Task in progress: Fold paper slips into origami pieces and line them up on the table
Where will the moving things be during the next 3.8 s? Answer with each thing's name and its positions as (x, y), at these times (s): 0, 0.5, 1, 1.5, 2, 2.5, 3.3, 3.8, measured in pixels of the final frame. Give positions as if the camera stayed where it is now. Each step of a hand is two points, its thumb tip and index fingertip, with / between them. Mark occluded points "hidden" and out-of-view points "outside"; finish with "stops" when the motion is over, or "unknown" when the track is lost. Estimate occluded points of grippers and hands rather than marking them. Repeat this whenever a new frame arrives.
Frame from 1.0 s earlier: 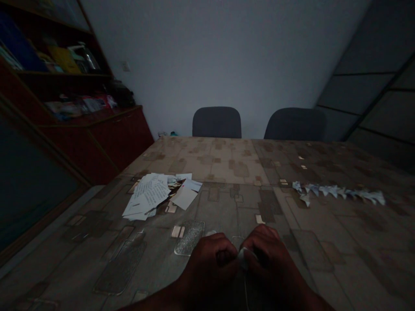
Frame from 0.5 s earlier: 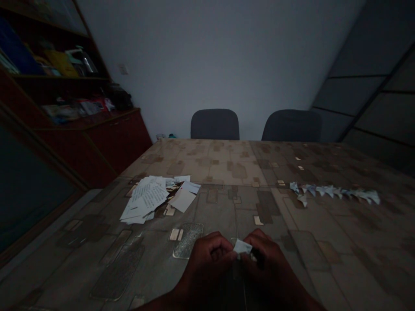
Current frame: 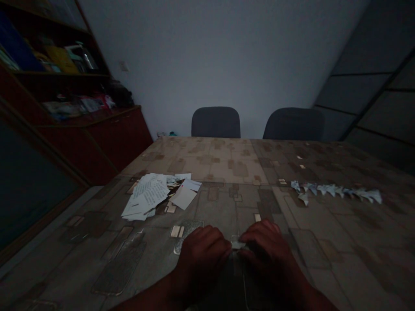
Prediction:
left hand: (229, 246)/(228, 255) (231, 257)/(230, 261) (233, 259)/(231, 264) (233, 257)/(232, 260) (232, 254)/(232, 258) (225, 255)/(226, 258) (224, 284)/(238, 262) (226, 283)/(238, 263)
right hand: (244, 245)/(242, 247) (250, 247)/(248, 259) (249, 256)/(249, 263) (248, 251)/(249, 258) (250, 251)/(249, 257) (250, 250)/(250, 255) (250, 251)/(249, 256) (252, 250)/(248, 252)

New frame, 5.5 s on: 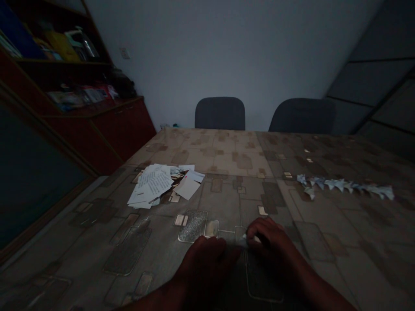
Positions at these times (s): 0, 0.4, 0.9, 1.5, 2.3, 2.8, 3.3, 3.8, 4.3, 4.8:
small white folded paper slip: (242, 240) (247, 235) (246, 226) (248, 235) (247, 235) (247, 239) (239, 248) (242, 247) (242, 249) (238, 246)
left hand: (229, 250)/(229, 252) (248, 238)/(243, 241) (244, 227)/(241, 239) (255, 244)/(248, 249) (246, 229)/(239, 237) (246, 232)/(241, 240) (233, 238)/(236, 239) (228, 258)/(235, 259) (228, 264)/(235, 264) (227, 269)/(237, 259)
right hand: (253, 238)/(251, 244) (254, 233)/(251, 233) (258, 230)/(259, 238) (259, 229)/(260, 240) (253, 235)/(254, 243) (255, 237)/(251, 234) (251, 246)/(250, 253) (252, 250)/(252, 252) (250, 252)/(251, 257) (247, 245)/(246, 249)

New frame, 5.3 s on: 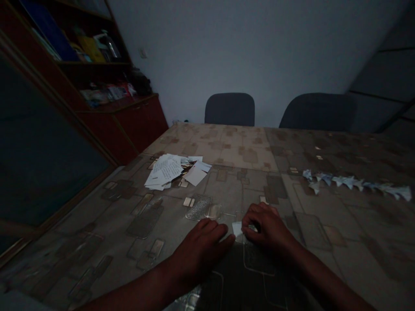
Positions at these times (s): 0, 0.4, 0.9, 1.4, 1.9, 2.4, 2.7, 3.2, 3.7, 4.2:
small white folded paper slip: (237, 229) (243, 214) (243, 207) (244, 207) (243, 207) (244, 206) (244, 206) (244, 207) (243, 207) (240, 210)
left hand: (231, 246)/(231, 245) (233, 244)/(239, 242) (236, 232)/(246, 220) (239, 228)/(246, 216) (239, 229)/(242, 225) (238, 228)/(244, 215) (235, 228)/(241, 220) (233, 229)/(241, 219) (232, 231)/(240, 217) (239, 216)/(238, 216)
right hand: (247, 227)/(245, 230) (251, 214)/(251, 219) (249, 208)/(251, 214) (250, 207)/(252, 214) (250, 207)/(251, 214) (250, 206)/(251, 204) (249, 207)/(250, 204) (251, 207)/(250, 203) (250, 206)/(251, 208) (245, 208)/(246, 206)

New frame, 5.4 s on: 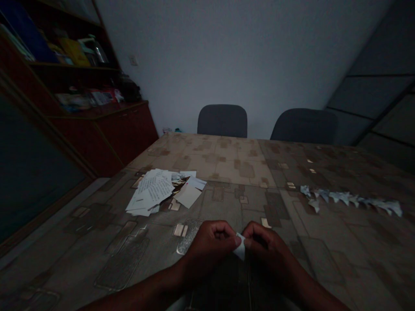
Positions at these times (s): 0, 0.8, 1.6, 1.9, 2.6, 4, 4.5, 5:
small white folded paper slip: (241, 246) (242, 242) (241, 238) stops
left hand: (242, 238)/(235, 246) (231, 242)/(235, 246) (236, 239)/(233, 245) (236, 238)/(235, 242) (233, 234)/(234, 237) (231, 235)/(231, 228) (230, 244)/(235, 241) (229, 245)/(236, 242)
right hand: (244, 239)/(248, 248) (247, 236)/(250, 248) (245, 233)/(248, 242) (248, 239)/(252, 249) (249, 239)/(251, 249) (254, 247)/(247, 250) (252, 246)/(247, 249) (250, 237)/(248, 239)

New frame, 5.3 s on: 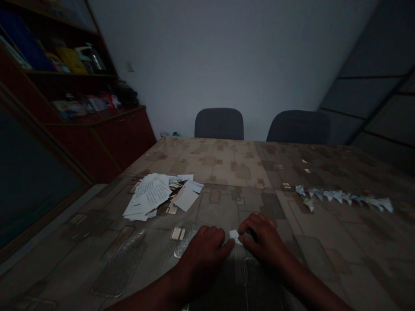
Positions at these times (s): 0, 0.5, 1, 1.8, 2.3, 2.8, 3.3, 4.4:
small white folded paper slip: (235, 236) (236, 239) (239, 235) (240, 232) (239, 243) (239, 241) (241, 232) (240, 232)
left hand: (227, 245)/(232, 243) (224, 244)/(231, 246) (240, 237)/(240, 239) (238, 234)/(238, 240) (237, 245)/(238, 255) (236, 240)/(236, 246) (237, 232)/(233, 238) (238, 242)/(238, 245)
right hand: (243, 237)/(240, 235) (242, 238)/(237, 235) (244, 226)/(246, 234) (242, 231)/(244, 239) (241, 237)/(243, 245) (244, 236)/(245, 243) (245, 233)/(247, 240) (247, 240)/(245, 243)

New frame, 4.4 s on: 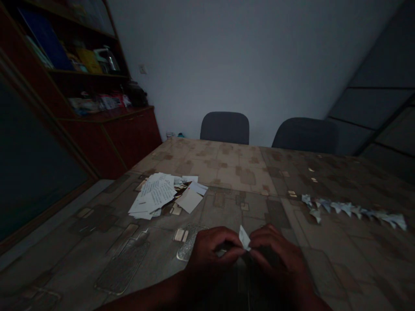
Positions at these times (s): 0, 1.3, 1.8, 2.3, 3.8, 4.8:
small white folded paper slip: (244, 238) (240, 240) (241, 235) (243, 241) (239, 250) (242, 241)
left hand: (242, 249)/(243, 251) (241, 241)/(235, 241) (243, 241)/(238, 243) (242, 245)/(239, 250) (240, 244)/(239, 251) (240, 241)/(238, 241)
right hand: (252, 247)/(250, 251) (243, 244)/(248, 256) (246, 242)/(248, 253) (246, 247)/(249, 259) (243, 243)/(247, 254) (246, 237)/(246, 241)

